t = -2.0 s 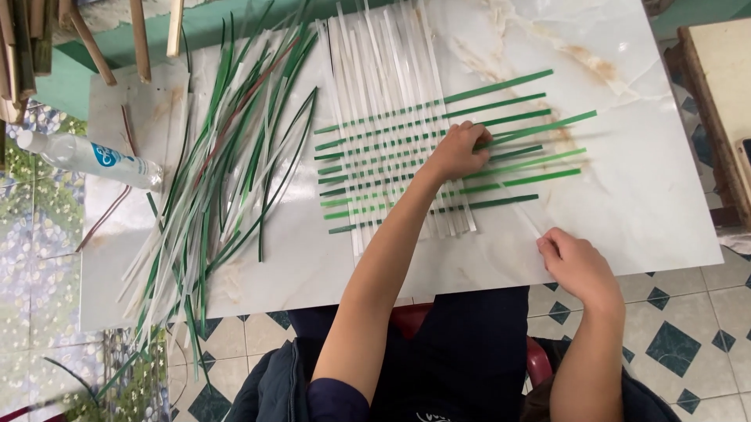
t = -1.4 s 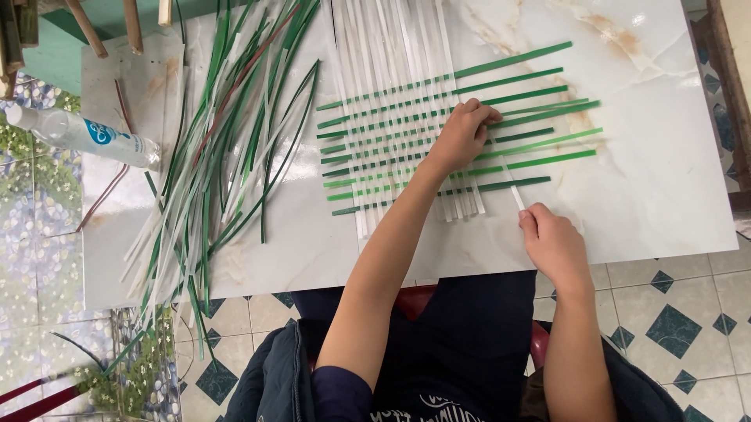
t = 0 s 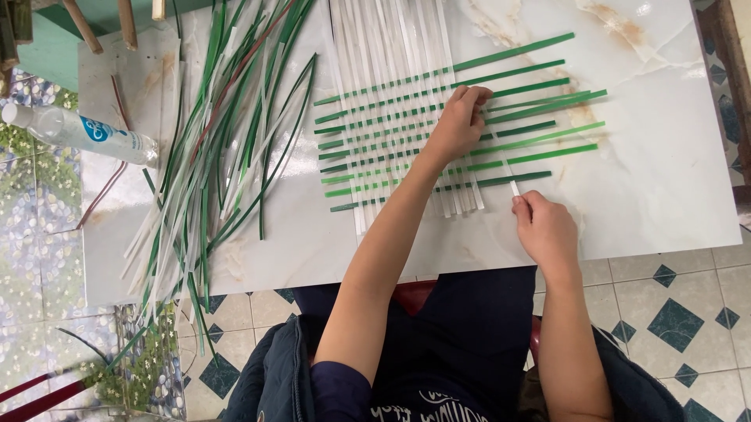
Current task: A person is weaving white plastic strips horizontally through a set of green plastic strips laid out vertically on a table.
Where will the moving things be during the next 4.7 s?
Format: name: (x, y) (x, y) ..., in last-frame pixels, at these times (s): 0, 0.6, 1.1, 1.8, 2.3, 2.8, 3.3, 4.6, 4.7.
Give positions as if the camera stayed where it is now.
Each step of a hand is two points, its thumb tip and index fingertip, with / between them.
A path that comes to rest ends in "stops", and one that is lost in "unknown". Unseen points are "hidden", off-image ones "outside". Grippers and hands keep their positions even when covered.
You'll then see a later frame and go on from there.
translucent white plastic strip: (515, 191) (543, 213) (537, 205) (521, 192) (523, 216) (515, 229) (522, 225) (499, 159) (498, 156)
left hand: (474, 119)/(489, 97) (451, 110)/(471, 105) (452, 107)/(471, 96) (459, 99)/(469, 86) (458, 91)/(464, 74) (443, 84)/(466, 54) (456, 78)/(468, 62) (461, 123)/(441, 85) (462, 123)/(442, 85)
right hand: (517, 201)/(516, 212) (552, 226)/(550, 239) (548, 214)/(543, 227) (528, 201)/(527, 212) (522, 224)/(523, 235) (510, 218)/(505, 223) (515, 206)/(506, 210) (510, 232)/(511, 239) (519, 246)/(513, 258)

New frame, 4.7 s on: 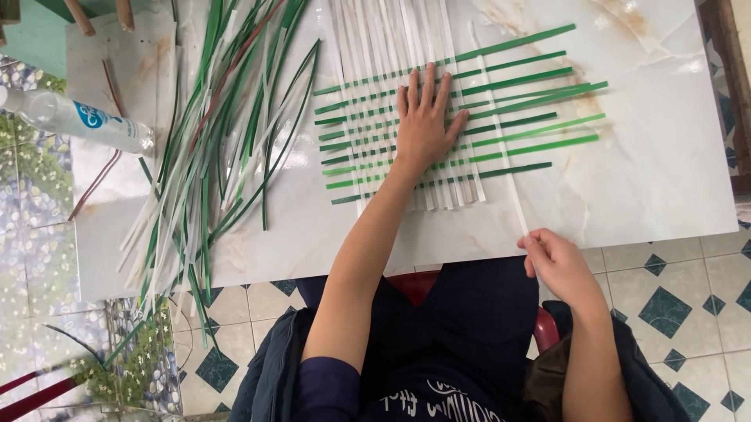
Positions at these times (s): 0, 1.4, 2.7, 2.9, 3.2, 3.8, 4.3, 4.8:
translucent white plastic strip: (503, 145) (485, 86) (475, 83) (475, 81) (468, 82) (461, 85) stops
right hand: (525, 235)/(518, 247) (509, 192)/(508, 187) (504, 144)/(507, 137) (500, 113)/(499, 111) (492, 109)/(492, 108) (483, 113)/(483, 111) (484, 192)/(500, 192) (486, 185)/(499, 190)

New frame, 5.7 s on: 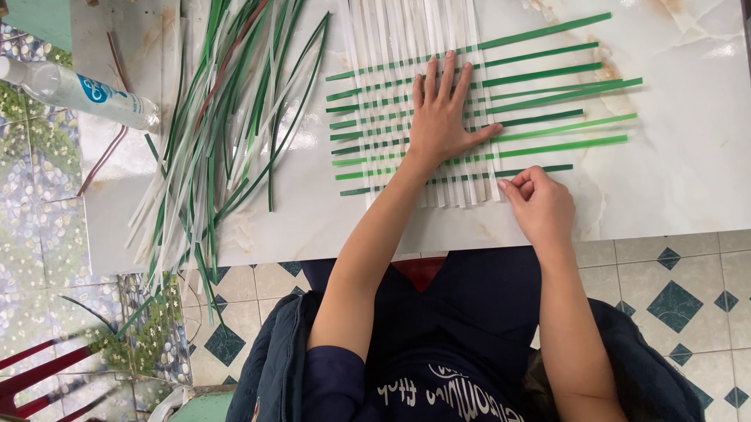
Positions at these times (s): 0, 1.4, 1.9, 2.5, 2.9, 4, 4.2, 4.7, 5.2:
left hand: (502, 127)/(468, 62) (498, 102)/(469, 64) (493, 97)/(469, 66) (498, 102)/(472, 64) (453, 139)/(429, 100) (446, 150)/(426, 113) (446, 150)/(427, 113) (362, 144)/(352, 130) (262, 138)/(255, 127)
right hand: (502, 183)/(515, 192) (503, 181)/(517, 192) (506, 181)/(517, 191) (509, 178)/(518, 191) (494, 185)/(513, 163) (475, 188)/(494, 158) (475, 188)/(494, 158) (475, 189)/(492, 158) (476, 188)/(488, 157)

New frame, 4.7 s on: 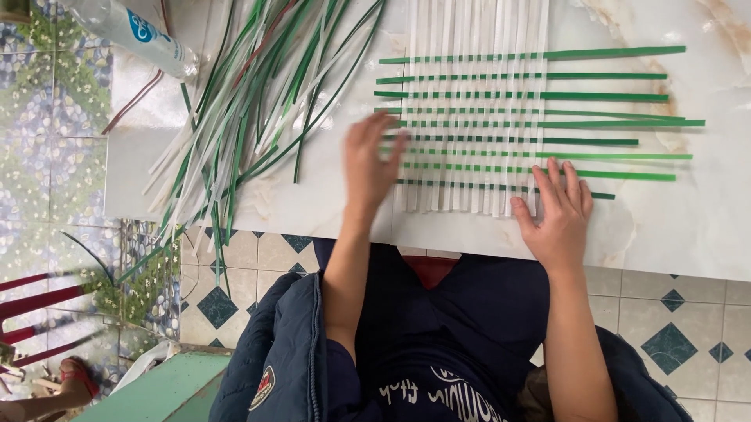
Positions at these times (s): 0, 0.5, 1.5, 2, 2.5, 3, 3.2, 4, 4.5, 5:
translucent white plastic strip: hidden (310, 48) (306, 48) (291, 37) (319, 29) (325, 45) (325, 45) (325, 45) hidden hidden
left hand: (405, 133)/(398, 118) (300, 110)/(295, 97) (306, 104)/(301, 105) (293, 97)/(295, 99) (310, 82)/(320, 78) (288, 101)/(285, 95) (267, 93)/(267, 86) (272, 97)/(273, 93) (273, 98)/(272, 95) (271, 88)/(269, 75)

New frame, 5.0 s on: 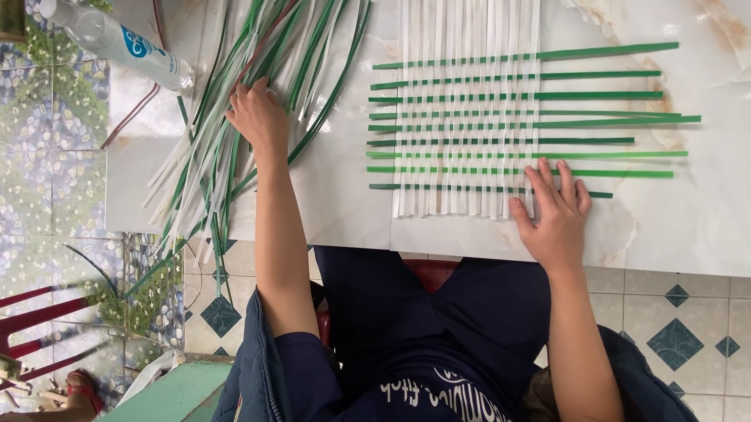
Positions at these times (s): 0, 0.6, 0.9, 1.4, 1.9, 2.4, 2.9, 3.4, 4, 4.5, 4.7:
translucent white plastic strip: hidden hidden hidden (272, 64) (264, 54) (254, 61) (235, 87) (399, 95) (589, 221) (628, 111) (586, 109)
left hand: (267, 97)/(264, 85) (266, 93)/(265, 86) (262, 93)/(264, 93) (265, 98)/(262, 95) (255, 99)/(252, 87) (204, 118)/(193, 113) (165, 211)/(154, 208) (275, 194)/(269, 190) (463, 224)/(461, 222) (529, 272)/(526, 258) (524, 267)/(523, 260)
right hand: (509, 200)/(526, 172) (513, 199)/(526, 171) (513, 199)/(526, 172) (509, 200)/(527, 172) (509, 200)/(526, 172) (511, 200)/(528, 172) (511, 200)/(528, 173) (510, 201)/(528, 172) (579, 222)/(538, 209) (579, 201)/(549, 201) (570, 199)/(544, 193)

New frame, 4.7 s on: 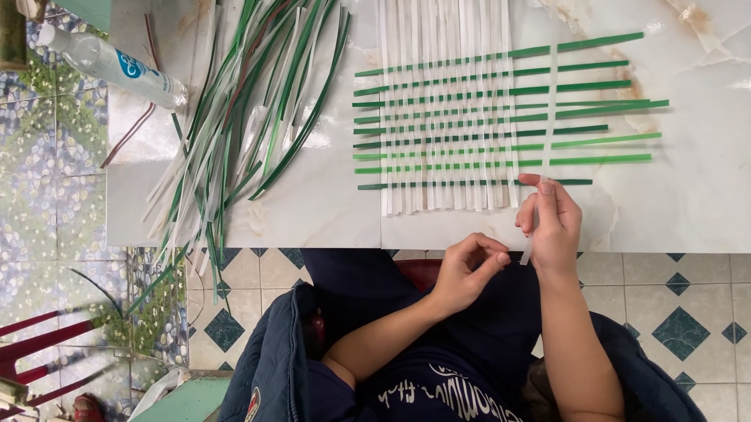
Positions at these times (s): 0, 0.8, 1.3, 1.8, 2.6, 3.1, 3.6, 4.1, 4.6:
translucent white plastic strip: (553, 100) (488, 82) (475, 81) (463, 87) (571, 82) (543, 85) (519, 88) (519, 87) (539, 78)
left hand: (507, 255)/(506, 249) (496, 142)/(499, 136) (483, 141)/(485, 146) (468, 144)/(470, 147) (479, 180)/(486, 137) (494, 207)/(493, 174) (495, 207)/(492, 173) (496, 207)/(493, 173) (502, 208)/(492, 174)
right hand: (547, 187)/(522, 183) (513, 204)/(493, 223) (506, 207)/(489, 220) (500, 209)/(483, 218) (540, 190)/(540, 170) (539, 187)/(554, 176) (525, 167)/(529, 149) (526, 165)/(530, 161) (537, 180)/(548, 154)

